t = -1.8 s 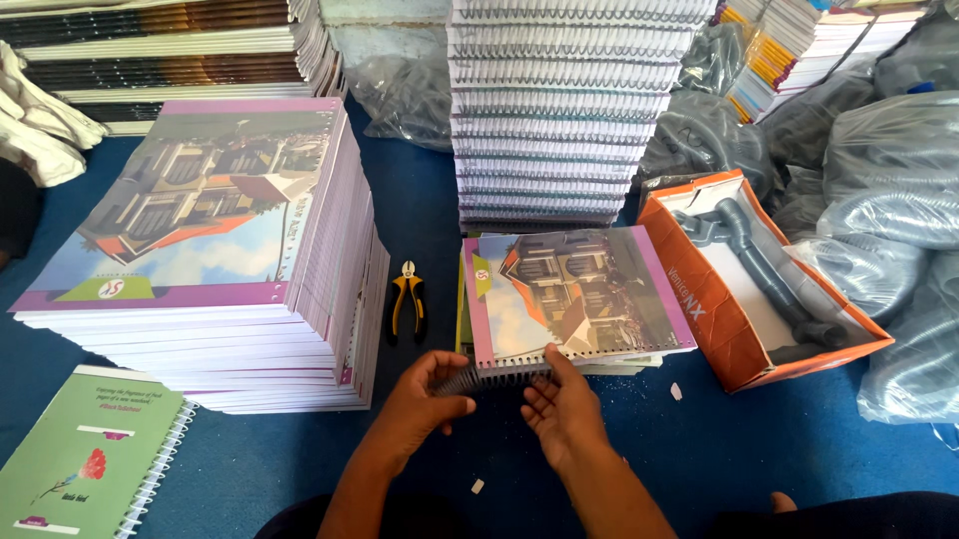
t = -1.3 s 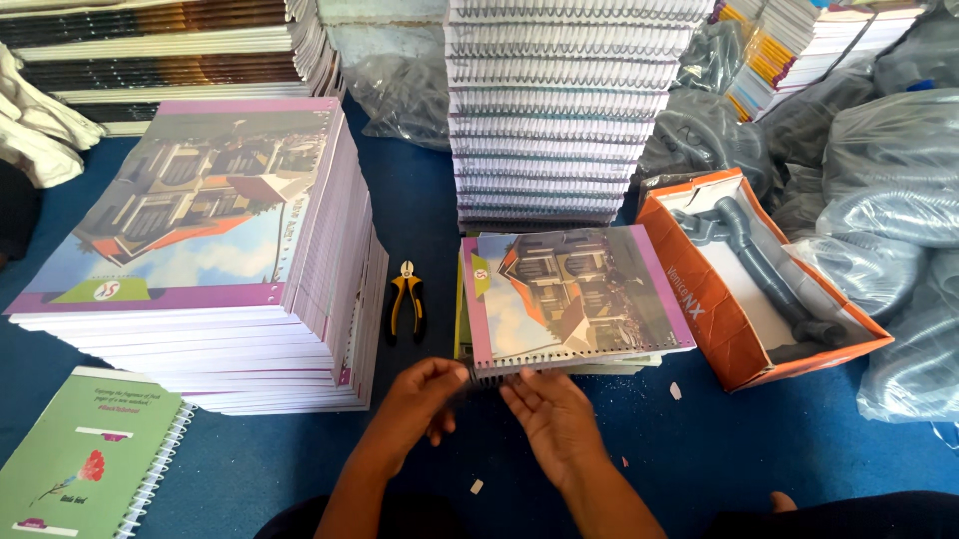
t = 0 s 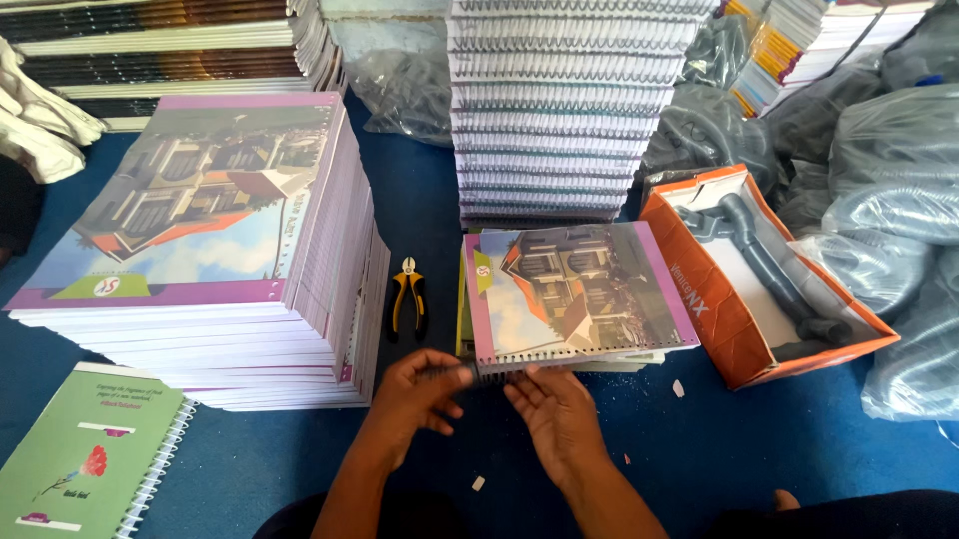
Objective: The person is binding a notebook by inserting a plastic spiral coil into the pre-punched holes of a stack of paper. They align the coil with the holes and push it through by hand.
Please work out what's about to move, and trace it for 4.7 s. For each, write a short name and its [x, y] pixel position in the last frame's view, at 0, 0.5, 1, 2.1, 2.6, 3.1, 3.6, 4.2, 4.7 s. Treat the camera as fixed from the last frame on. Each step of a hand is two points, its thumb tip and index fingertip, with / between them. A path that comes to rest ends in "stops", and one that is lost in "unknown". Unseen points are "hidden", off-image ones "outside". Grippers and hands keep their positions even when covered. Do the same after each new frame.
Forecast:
left hand: [465, 377]/[459, 370] [456, 361]/[458, 380] [469, 376]/[465, 375] [454, 361]/[464, 371] [455, 359]/[454, 371] [463, 363]/[465, 376] [456, 361]/[462, 381] [478, 397]/[473, 366] [453, 366]/[454, 358]
right hand: [537, 359]/[530, 358] [557, 354]/[536, 357] [565, 346]/[539, 358] [530, 363]/[529, 358] [535, 360]/[532, 357] [544, 357]/[541, 362] [569, 365]/[556, 366] [571, 344]/[557, 367] [553, 340]/[535, 370]

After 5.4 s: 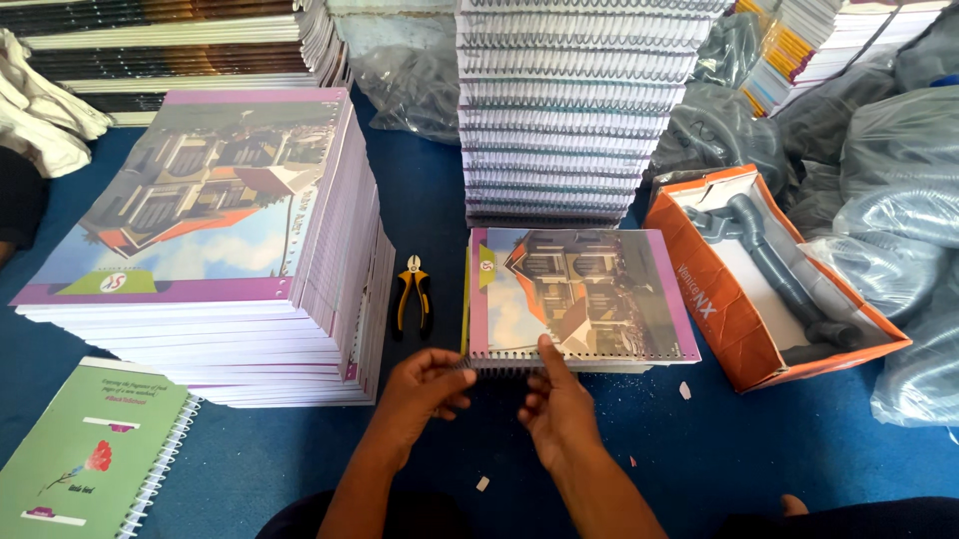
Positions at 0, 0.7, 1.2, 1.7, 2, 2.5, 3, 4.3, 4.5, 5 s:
dark plastic spiral coil: [499, 367] [508, 377] [505, 373] [508, 374] [513, 378] [515, 381] [512, 378] stops
left hand: [471, 370]/[467, 363] [481, 389]/[473, 367] [480, 382]/[477, 369] [487, 387]/[476, 369] [487, 383]/[481, 377] [492, 401]/[484, 375] [485, 387]/[478, 381] [484, 391]/[477, 364] [470, 364]/[469, 373] [473, 364]/[473, 378]
right hand: [546, 340]/[537, 368] [555, 345]/[544, 366] [539, 354]/[539, 365] [553, 351]/[542, 367] [589, 367]/[576, 370] [590, 367]/[583, 374] [589, 353]/[563, 364] [550, 350]/[541, 367] [549, 362]/[543, 355] [554, 360]/[550, 356]

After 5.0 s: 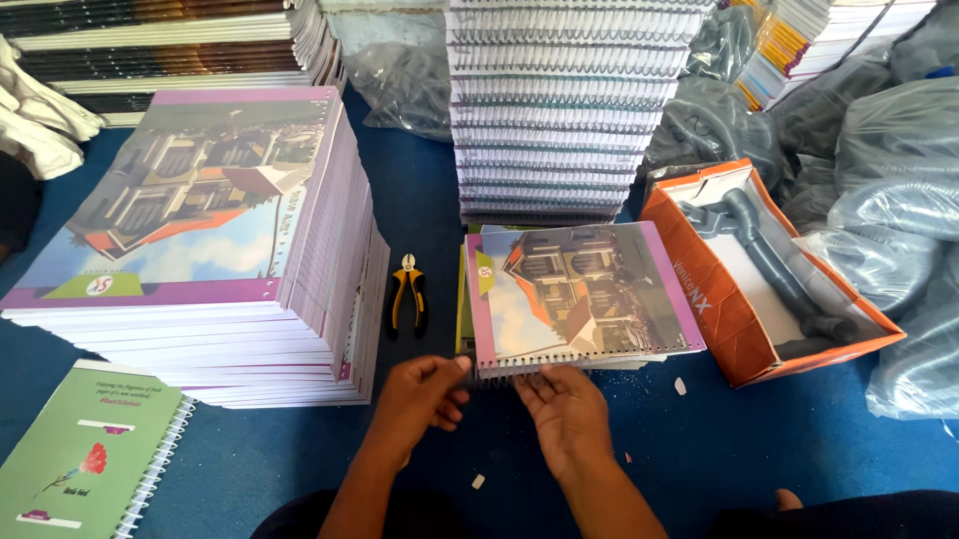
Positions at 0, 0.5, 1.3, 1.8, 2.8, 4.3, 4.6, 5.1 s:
left hand: [467, 364]/[469, 377] [475, 377]/[470, 359] [473, 388]/[467, 356] [460, 364]/[446, 354] [497, 357]/[491, 362] [501, 352]/[503, 373] [503, 359]/[506, 363] [490, 354]/[504, 362]
right hand: [549, 358]/[545, 355] [577, 352]/[563, 358] [584, 354]/[574, 367] [582, 349]/[559, 352] [575, 346]/[559, 352] [561, 364]/[560, 356] [564, 354]/[562, 363] [591, 365]/[585, 366]

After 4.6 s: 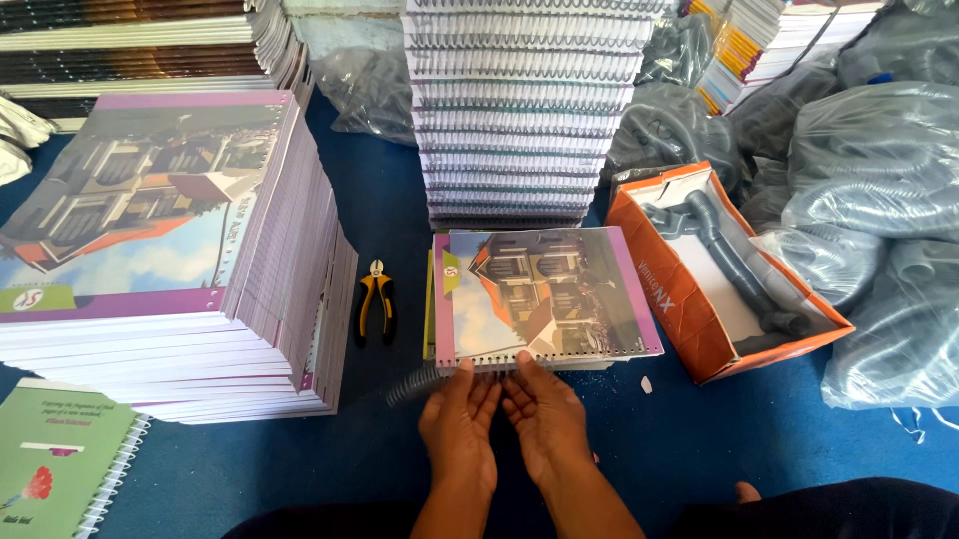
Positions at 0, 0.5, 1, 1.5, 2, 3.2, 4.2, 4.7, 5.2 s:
right hand: [527, 357]/[526, 365] [554, 367]/[548, 368] [557, 344]/[537, 362] [542, 349]/[530, 365] [529, 354]/[526, 365] [560, 367]/[554, 367] [538, 349]/[527, 366] [535, 349]/[527, 363] [535, 356]/[533, 366]

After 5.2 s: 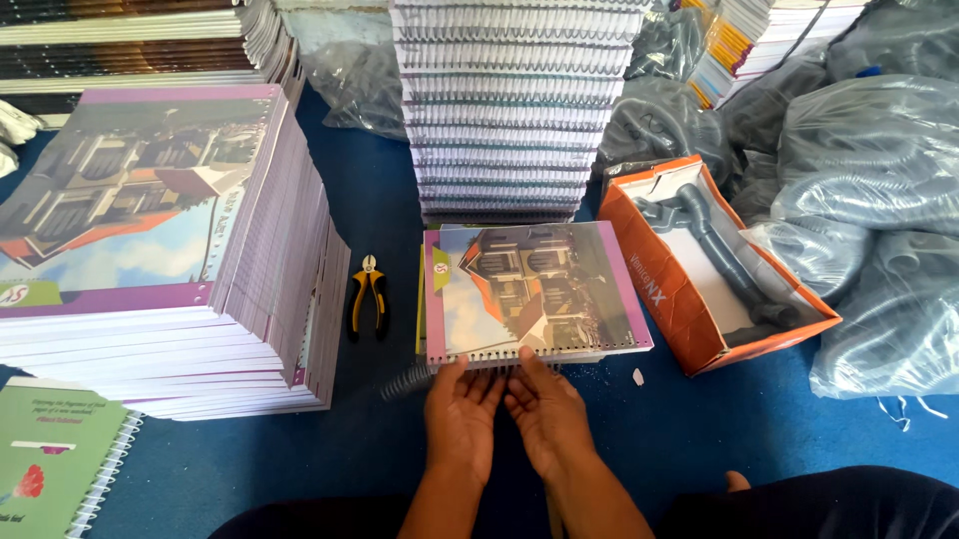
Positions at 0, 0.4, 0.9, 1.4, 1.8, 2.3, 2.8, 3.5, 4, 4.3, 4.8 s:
left hand: [457, 358]/[468, 349] [456, 352]/[472, 362] [463, 361]/[470, 360] [454, 367]/[460, 355] [453, 367]/[457, 360] [447, 358]/[456, 354] [448, 362]/[453, 357] [458, 355]/[461, 374] [455, 349]/[462, 367] [449, 348]/[452, 360] [423, 351]/[440, 354]
right hand: [527, 353]/[525, 362] [527, 357]/[523, 363] [559, 353]/[534, 362] [572, 357]/[540, 361] [567, 337]/[537, 360] [544, 347]/[538, 359] [534, 348]/[527, 361] [536, 355]/[529, 355] [562, 354]/[549, 354] [564, 357]/[560, 358] [564, 344]/[552, 358]

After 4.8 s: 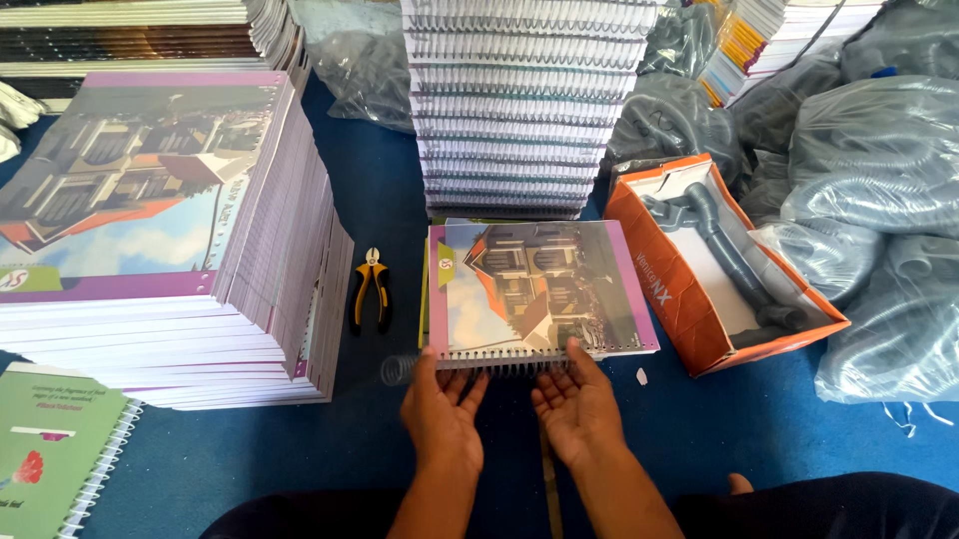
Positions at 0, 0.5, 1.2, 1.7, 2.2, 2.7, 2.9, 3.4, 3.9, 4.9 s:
left hand: [427, 347]/[444, 350] [480, 358]/[480, 358] [458, 356]/[457, 354] [460, 350]/[468, 342] [460, 351]/[468, 345] [459, 341]/[470, 348] [456, 345]/[466, 349] [454, 344]/[455, 364] [459, 349]/[460, 365] [461, 352]/[463, 372]
right hand: [571, 342]/[558, 356] [569, 342]/[546, 349] [553, 355]/[547, 352] [554, 345]/[543, 361] [549, 348]/[547, 359] [578, 368]/[575, 367] [584, 361]/[579, 362] [570, 346]/[549, 351] [551, 351]/[542, 351] [541, 363]/[534, 365]

